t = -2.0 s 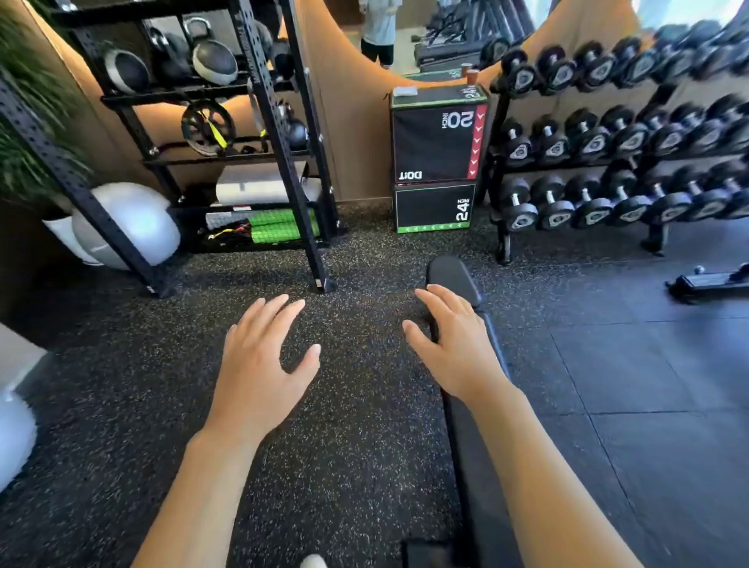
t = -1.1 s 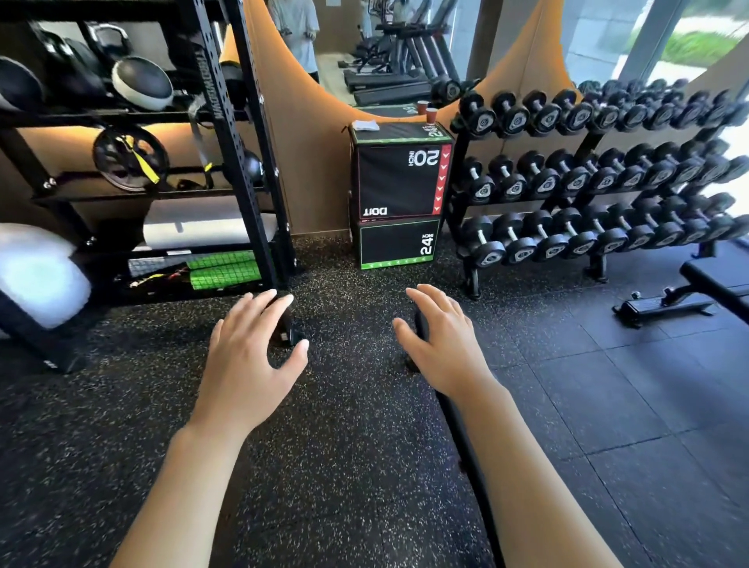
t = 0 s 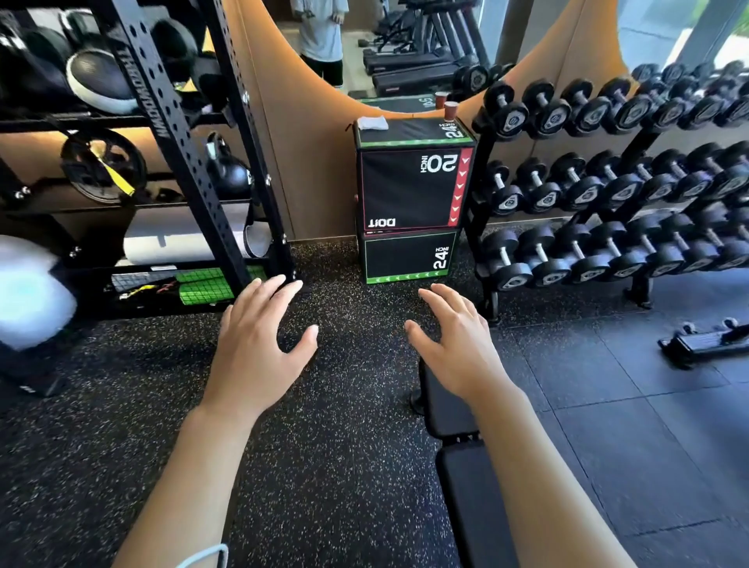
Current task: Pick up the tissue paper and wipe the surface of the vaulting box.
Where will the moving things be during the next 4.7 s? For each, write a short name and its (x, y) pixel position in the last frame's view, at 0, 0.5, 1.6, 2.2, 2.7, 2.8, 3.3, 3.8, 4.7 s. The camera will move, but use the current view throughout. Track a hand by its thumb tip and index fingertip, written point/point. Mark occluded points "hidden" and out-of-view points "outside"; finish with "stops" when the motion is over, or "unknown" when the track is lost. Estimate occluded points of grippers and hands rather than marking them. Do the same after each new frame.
left hand: (311, 324)/(296, 282) (297, 248)/(287, 218) (312, 156)/(306, 142) (364, 132)/(358, 124) (364, 118)/(362, 106) (360, 111)/(358, 101) (349, 107)/(347, 99) (358, 105)/(355, 98) (353, 112)/(352, 107)
right hand: (410, 320)/(422, 287) (369, 249)/(384, 232) (361, 163)/(375, 154) (402, 141)/(410, 136) (394, 123)/(403, 118) (390, 117)/(399, 113) (378, 110)/(387, 107) (382, 106)/(389, 103) (367, 116)/(371, 116)

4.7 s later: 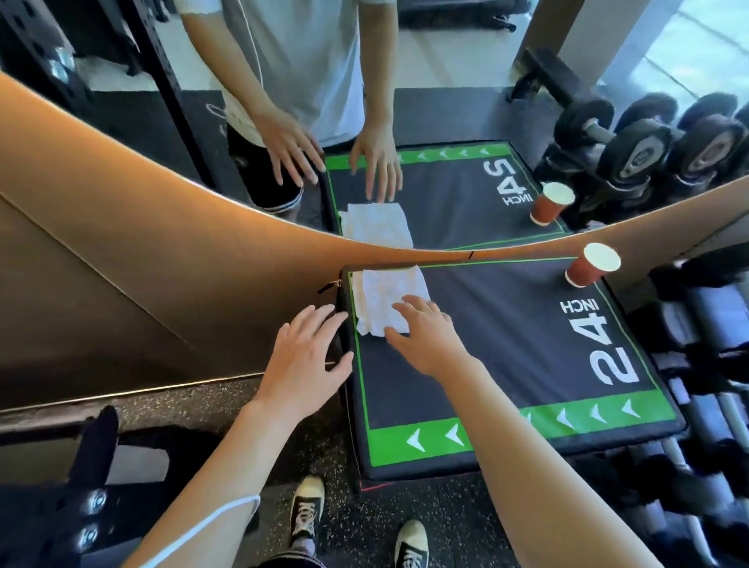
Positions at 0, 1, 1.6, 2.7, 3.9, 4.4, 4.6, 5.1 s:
white tissue paper: (386, 297) (434, 353) (469, 393) (455, 401) (492, 414) (609, 502) outside outside
left hand: (347, 352)/(342, 313) (402, 389)/(405, 354) (425, 434)/(429, 396) (419, 438)/(420, 403) (453, 421)/(461, 398) (545, 473)/(569, 460) (592, 557)/(623, 550) outside
right hand: (388, 327)/(395, 304) (439, 378)/(437, 361) (452, 421)/(467, 379) (458, 418)/(470, 399) (499, 417)/(515, 422) (615, 511)/(634, 533) outside outside

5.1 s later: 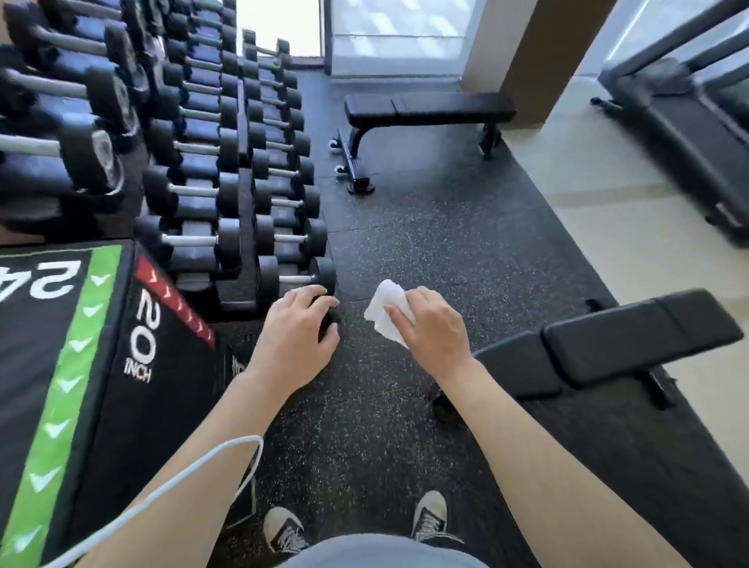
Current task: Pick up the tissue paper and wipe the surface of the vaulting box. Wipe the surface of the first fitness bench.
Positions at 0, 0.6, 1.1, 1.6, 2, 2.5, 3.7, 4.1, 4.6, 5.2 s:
white tissue paper: (389, 310) (559, 305) (615, 284) (639, 281) (640, 316) (585, 330) (489, 350) (514, 332) (476, 352) (505, 342)
left hand: (332, 327)/(332, 303) (502, 311)/(499, 293) (553, 274)/(552, 259) (587, 266)/(585, 252) (602, 310)/(595, 293) (542, 340)/(534, 325) (487, 373)/(480, 362) (481, 373)/(478, 363) stops
right hand: (392, 305)/(409, 310) (567, 304)/(577, 311) (623, 280)/(630, 293) (646, 279)/(654, 288) (647, 310)/(649, 316) (590, 327)/(591, 328) (489, 350)/(492, 348) (516, 330)/(522, 333) (477, 352)/(483, 354) (506, 342)/(514, 345)

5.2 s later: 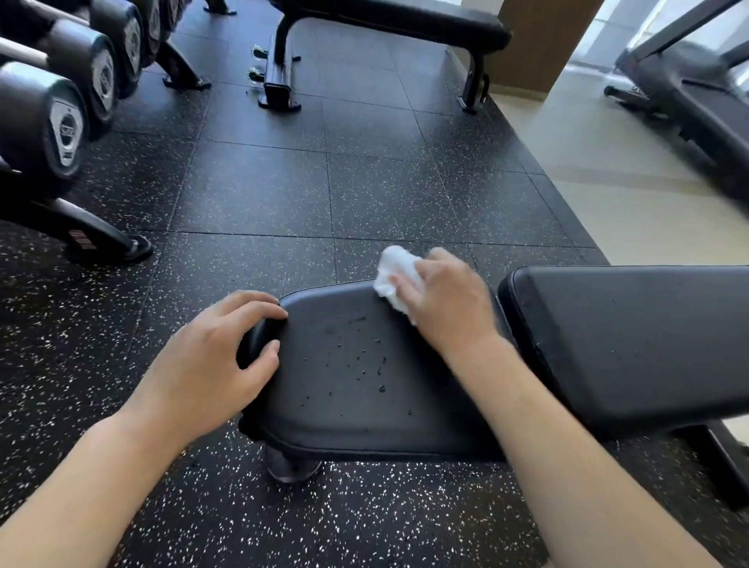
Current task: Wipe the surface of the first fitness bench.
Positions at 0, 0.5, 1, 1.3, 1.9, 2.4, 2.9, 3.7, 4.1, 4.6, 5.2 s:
white tissue paper: (397, 276) (345, 282) (328, 295) (258, 340) (305, 355) (311, 384) (290, 402) (333, 333) (431, 308) (478, 306) (464, 289)
left hand: (275, 347)/(286, 318) (257, 394)/(256, 335) (245, 422)/(243, 335) (266, 449)/(252, 340) (262, 453)/(247, 318) (265, 424)/(258, 318) (254, 343)/(267, 302) (270, 345)/(279, 306) (355, 358)/(357, 317) (364, 362)/(366, 326) (370, 367)/(373, 328)
right hand: (397, 272)/(422, 291) (339, 276)/(370, 299) (322, 294)/(356, 308) (261, 353)/(295, 352) (307, 369)/(336, 364) (316, 398)/(339, 386) (298, 417)/(317, 395) (331, 346)/(355, 350) (428, 306)/(452, 327) (472, 304)/(502, 327) (460, 290)/(473, 297)

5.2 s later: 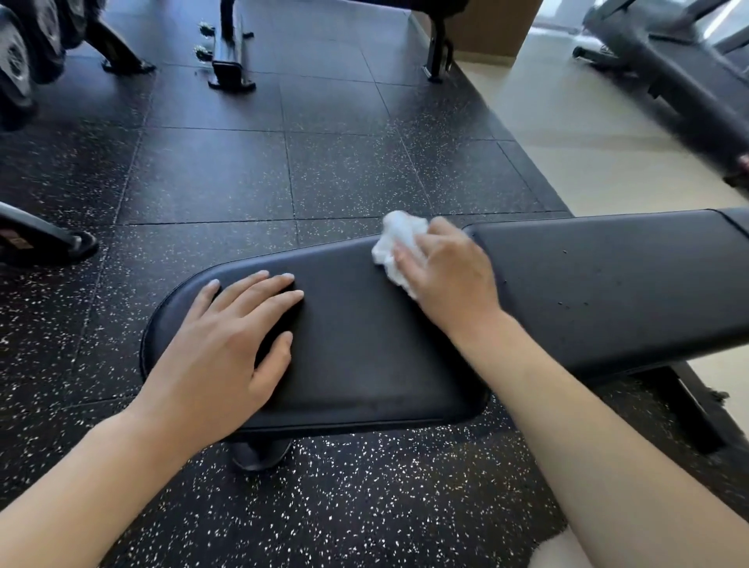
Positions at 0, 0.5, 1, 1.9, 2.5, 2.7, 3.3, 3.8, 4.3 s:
white tissue paper: (399, 248) (420, 293) (434, 289) (316, 336) (433, 311) (418, 240) (439, 332) (251, 345) (319, 280)
left hand: (289, 337)/(300, 298) (281, 348)/(294, 307) (275, 343)/(292, 305) (262, 350)/(279, 313) (320, 348)/(331, 311) (320, 350)/(332, 312) (327, 345)/(339, 308) (211, 341)/(214, 290) (204, 350)/(212, 303)
right hand: (394, 250)/(411, 257) (417, 294)/(448, 318) (434, 285)/(462, 311) (320, 352)/(340, 342) (436, 305)/(461, 333) (420, 233)/(438, 264) (443, 329)/(467, 358) (258, 356)/(284, 352) (315, 280)/(334, 291)

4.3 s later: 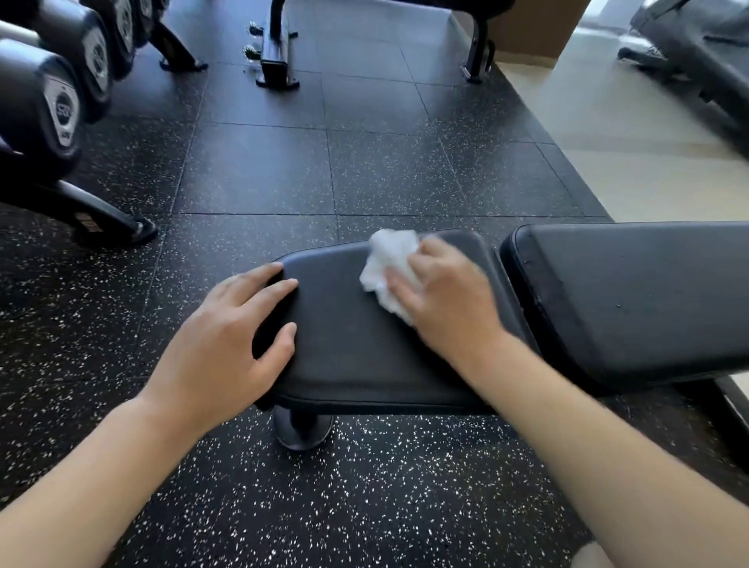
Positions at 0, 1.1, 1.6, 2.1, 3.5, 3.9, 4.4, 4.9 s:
white tissue paper: (391, 271) (317, 241) (351, 279) (314, 306) (422, 245) (338, 286) (347, 257) (397, 216)
left hand: (292, 327)/(293, 286) (261, 392)/(236, 286) (261, 403)/(252, 272) (289, 315)/(274, 255) (300, 295)/(298, 250) (298, 278)/(303, 247) (296, 290)/(285, 256) (304, 260)/(294, 262)
right hand: (389, 270)/(402, 282) (318, 233)/(344, 255) (347, 278)/(382, 292) (311, 316)/(339, 319) (421, 246)/(447, 263) (345, 297)/(370, 301) (350, 264)/(361, 258) (402, 202)/(420, 226)

